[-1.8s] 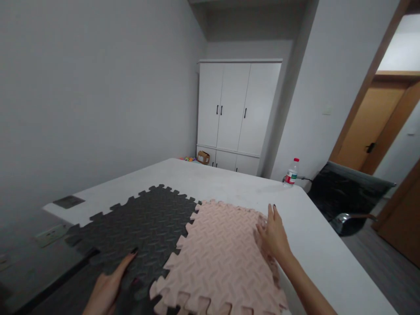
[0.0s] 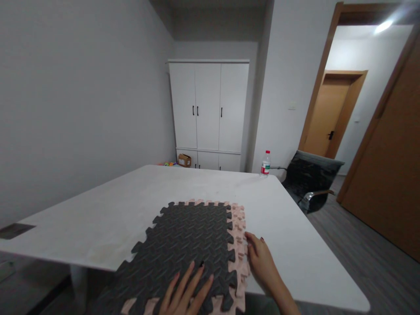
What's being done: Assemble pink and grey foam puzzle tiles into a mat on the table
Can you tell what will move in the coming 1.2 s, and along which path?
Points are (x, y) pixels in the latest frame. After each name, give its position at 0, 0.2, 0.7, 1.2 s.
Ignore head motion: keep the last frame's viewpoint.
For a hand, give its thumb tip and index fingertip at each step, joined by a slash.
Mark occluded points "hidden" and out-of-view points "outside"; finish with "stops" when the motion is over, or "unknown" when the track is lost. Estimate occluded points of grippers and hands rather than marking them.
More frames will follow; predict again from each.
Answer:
dark grey foam puzzle tile: (184, 249) (193, 236) (201, 225) (200, 224)
pink foam puzzle tile: (197, 252) (199, 245) (202, 236) (202, 234)
left hand: (201, 308)/(211, 278) (208, 294)/(220, 268) (214, 280)/(226, 249) (217, 282)/(225, 250)

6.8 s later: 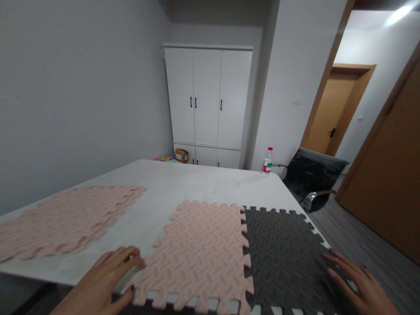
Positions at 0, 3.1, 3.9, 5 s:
pink foam puzzle tile: (69, 217) (277, 191) (266, 190) (266, 192)
left hand: (137, 279)/(146, 260) (249, 198)/(246, 195) (251, 205)/(247, 202) (266, 221)/(264, 215)
right hand: (331, 277)/(324, 257) (307, 192)/(305, 191) (289, 202)/(290, 199) (276, 203)/(292, 203)

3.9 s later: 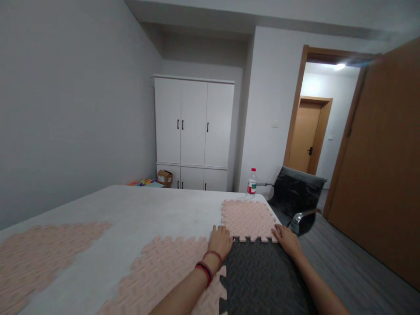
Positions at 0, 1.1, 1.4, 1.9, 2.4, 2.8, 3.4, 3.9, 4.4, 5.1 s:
pink foam puzzle tile: (43, 255) (43, 255) (43, 255) (130, 231) (175, 219) (198, 212) stops
left hand: (234, 239)/(229, 235) (250, 258)/(248, 251) (208, 252)/(207, 243) unknown
right hand: (274, 231)/(276, 226) (261, 233)/(278, 232) (264, 235)/(275, 235) (264, 235)/(275, 235) (264, 235)/(277, 233) (264, 234)/(276, 233) (253, 232)/(257, 230) (215, 237)/(219, 228) (216, 242)/(219, 230) (254, 228)/(255, 217)

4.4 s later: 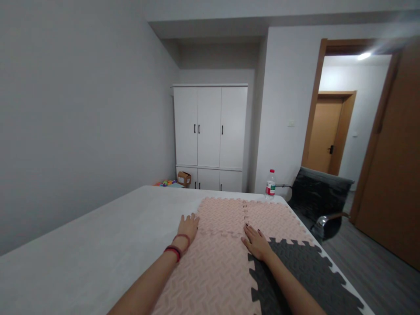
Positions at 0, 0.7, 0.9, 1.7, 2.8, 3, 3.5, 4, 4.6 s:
left hand: (202, 228)/(201, 221) (226, 233)/(229, 224) (225, 233)/(230, 225) (207, 216)/(205, 211) unknown
right hand: (244, 238)/(245, 228) (280, 227)/(279, 217) unknown

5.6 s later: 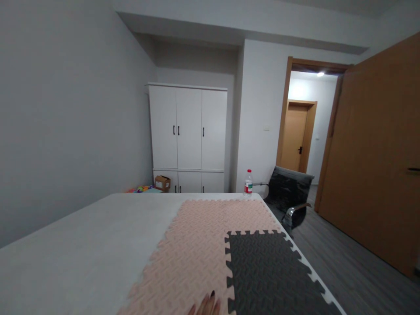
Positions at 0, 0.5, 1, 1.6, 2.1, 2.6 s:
dark grey foam puzzle tile: (270, 270) (263, 267) (245, 262) (275, 217) (290, 181) (335, 168)
pink foam puzzle tile: (249, 215) (249, 215) (237, 200) (236, 190) (240, 173) (236, 149)

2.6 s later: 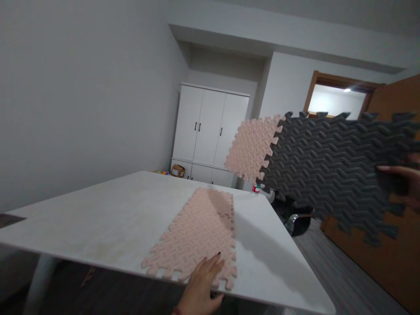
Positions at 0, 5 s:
dark grey foam puzzle tile: (331, 168) (110, 190)

